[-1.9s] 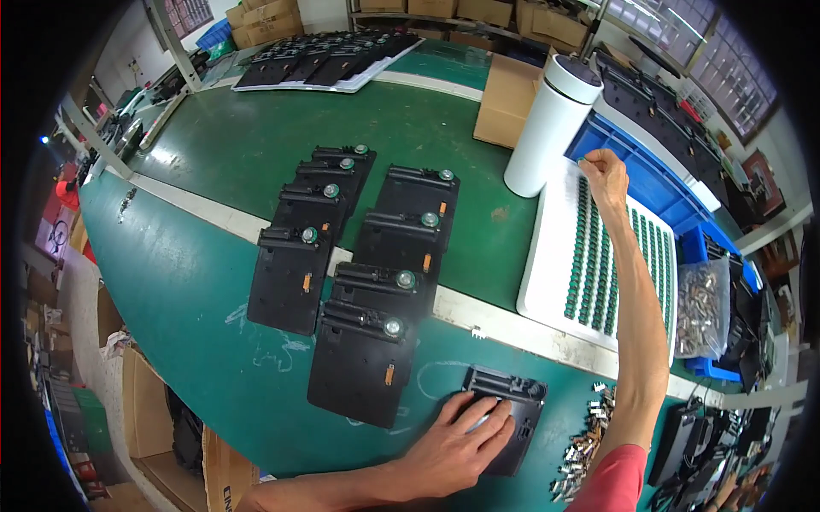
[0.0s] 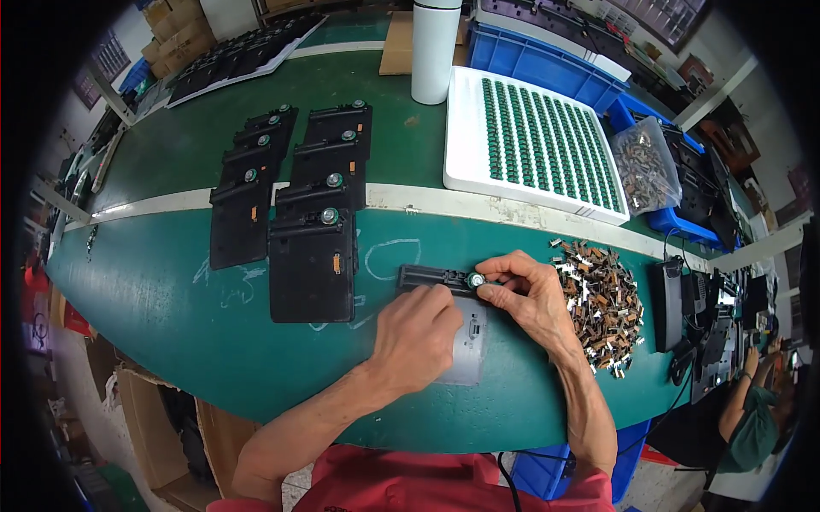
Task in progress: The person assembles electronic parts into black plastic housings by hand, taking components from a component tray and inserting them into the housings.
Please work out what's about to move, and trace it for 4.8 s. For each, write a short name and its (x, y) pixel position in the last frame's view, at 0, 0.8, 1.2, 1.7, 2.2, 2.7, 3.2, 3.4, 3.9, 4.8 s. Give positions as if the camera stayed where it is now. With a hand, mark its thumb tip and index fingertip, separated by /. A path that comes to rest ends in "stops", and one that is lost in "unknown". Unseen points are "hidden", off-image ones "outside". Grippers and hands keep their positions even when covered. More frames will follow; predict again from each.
black plastic housing: (441, 325) (442, 326) (443, 328) (442, 328) (442, 329) (440, 329) (438, 310) stops
round green and silver component: (475, 279) (476, 282) (476, 282) (477, 284) (478, 284) (475, 283) (465, 258) stops
left hand: (448, 323)/(450, 323) (449, 323)/(451, 323) (450, 326)/(452, 325) (449, 327)/(452, 324) (448, 326)/(452, 325) (448, 326)/(452, 324) (446, 304)/(448, 304) (444, 298)/(444, 298) stops
right hand: (480, 294)/(479, 272) (485, 291)/(479, 277) (481, 286)/(483, 276) (488, 291)/(483, 278) (491, 289)/(485, 273) (488, 289)/(483, 277) (524, 272)/(522, 249) (556, 276)/(554, 254) (563, 248)/(557, 240) (527, 267)/(521, 255)

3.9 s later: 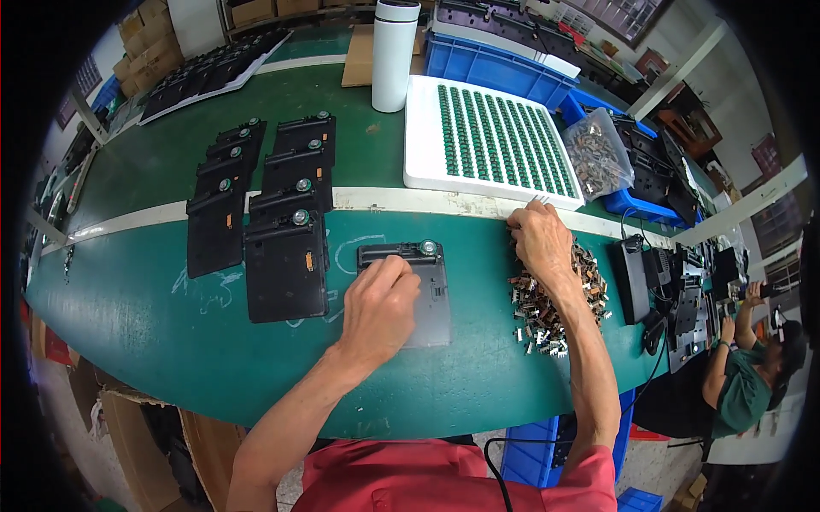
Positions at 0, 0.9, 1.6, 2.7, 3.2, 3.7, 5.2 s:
small brown slide switch: hidden (483, 250) (443, 291) (448, 288) (439, 296) stops
right hand: (521, 236)/(515, 228) (488, 254)/(481, 244) (449, 302)/(439, 286) (452, 300)/(446, 279) (446, 303)/(436, 287) (446, 304)/(443, 286) (446, 303)/(445, 288)

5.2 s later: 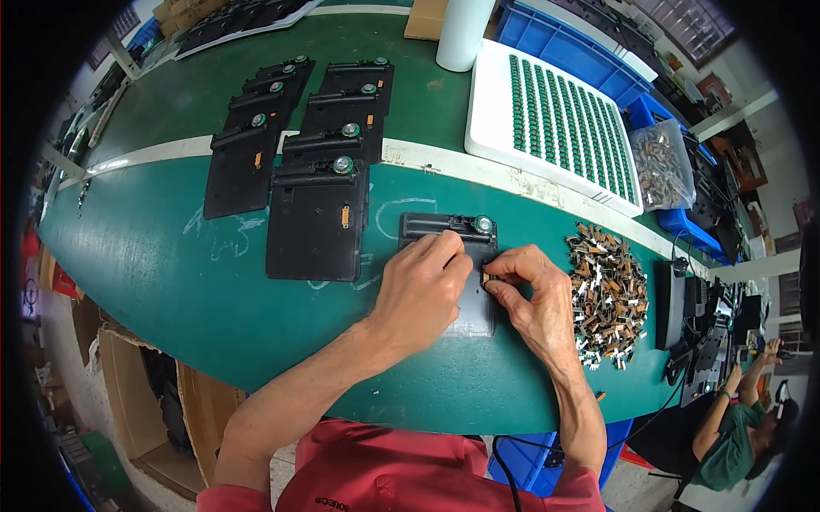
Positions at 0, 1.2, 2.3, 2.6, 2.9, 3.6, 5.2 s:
black plastic housing: (447, 275) (279, 212) (223, 198) (233, 200) stops
round green and silver component: (483, 224) (303, 136) (235, 143) (248, 147) stops
small brown slide switch: (486, 278) (308, 206) (241, 185) (253, 190) stops
left hand: (452, 275)/(458, 270) (274, 208)/(276, 205) (227, 192)/(223, 187) (237, 195)/(235, 191) (239, 198)/(237, 190) (178, 392)/(160, 389) (171, 435)/(175, 439)
right hand: (491, 288)/(493, 272) (510, 256)/(510, 250) (508, 263)/(506, 255) (505, 262)/(506, 256) (508, 263)/(505, 256) (508, 257)/(504, 251) (513, 252)/(513, 247)

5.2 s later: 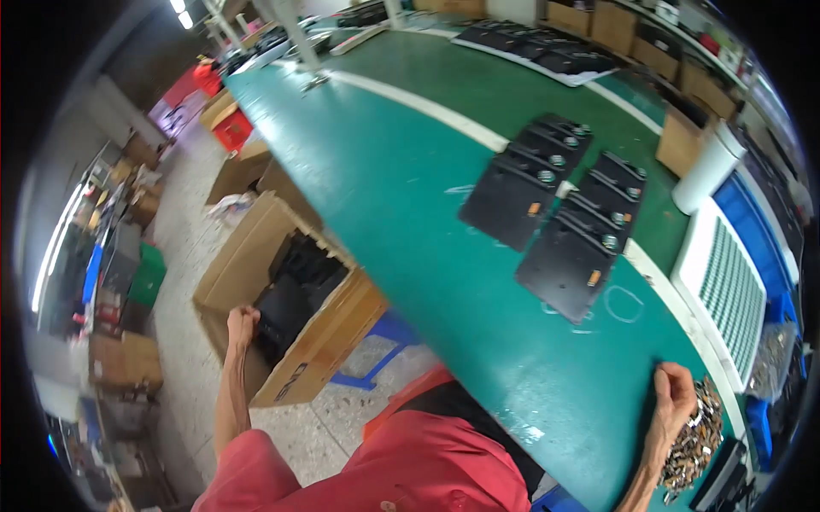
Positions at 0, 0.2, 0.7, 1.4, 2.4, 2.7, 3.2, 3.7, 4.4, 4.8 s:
black plastic housing: (282, 314) (244, 294) (566, 334) (626, 372) (616, 382) stops
round green and silver component: hidden hidden hidden hidden hidden hidden hidden (710, 220) (715, 262) (662, 359)
left hand: (250, 318)/(250, 324) (214, 302)/(216, 302) (522, 278)/(545, 255) (618, 319)/(644, 313) (632, 362)/(651, 354) (628, 362)/(649, 356) (620, 371)/(647, 363) (623, 376)/(646, 363) (627, 364)/(651, 358) (626, 361)/(650, 352)
right hand: (656, 368)/(657, 365) (661, 369)/(661, 368) (662, 369)/(654, 352) (642, 393)/(668, 362) (703, 300)/(703, 292) (714, 261)/(712, 255) (717, 222)/(713, 217) (714, 221)/(711, 219) (721, 260)/(715, 256) (670, 358)/(664, 351)

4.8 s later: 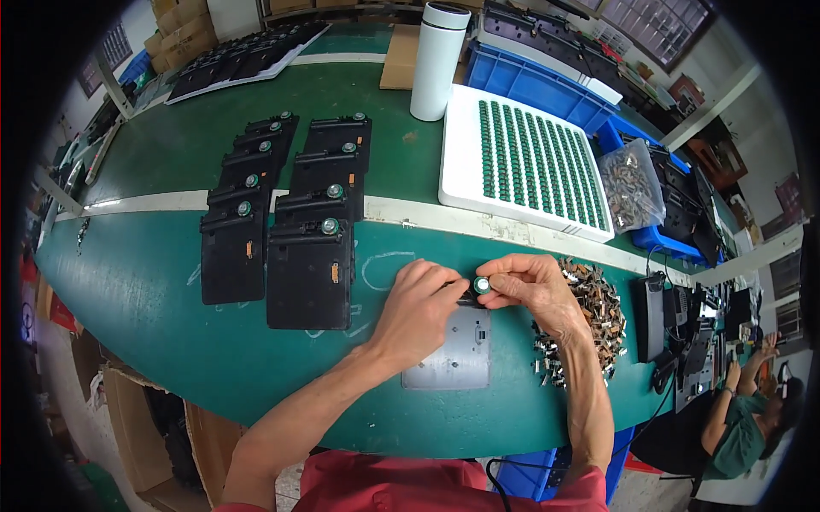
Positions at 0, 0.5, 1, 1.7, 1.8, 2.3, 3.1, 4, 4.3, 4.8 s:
small brown slide switch: hidden hidden hidden hidden hidden hidden hidden (550, 251) (498, 313) (496, 315)
right hand: (490, 279)/(480, 274) (482, 305)/(475, 285) (476, 304)/(482, 284) (485, 299)/(482, 283) (485, 301)/(482, 285) (483, 303)/(481, 286) (490, 295)/(489, 279) (551, 255)/(547, 248) (507, 316)/(499, 299) (503, 321)/(493, 305)

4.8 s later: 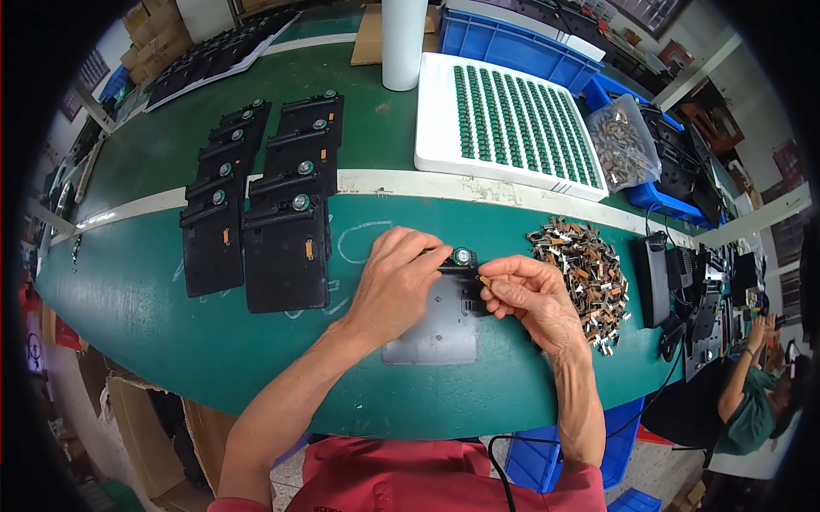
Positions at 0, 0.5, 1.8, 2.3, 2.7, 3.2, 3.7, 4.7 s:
black plastic housing: (430, 308) hidden (433, 310) (433, 309) (433, 310) (431, 307) (434, 309) (172, 288)
round green and silver component: (463, 256) (463, 256) (463, 256) (463, 256) (463, 256) (463, 256) (465, 258) (158, 231)
small brown slide switch: (486, 280) (486, 284) (472, 308) (468, 311) (471, 306) (468, 308) (467, 305) (181, 267)
right hand: (493, 286)/(482, 270) (489, 289)/(483, 277) (476, 316)/(475, 298) (477, 313)/(473, 303) (483, 317)/(484, 297) (475, 315)/(476, 300) (491, 280)/(492, 284) (487, 289)/(485, 282)

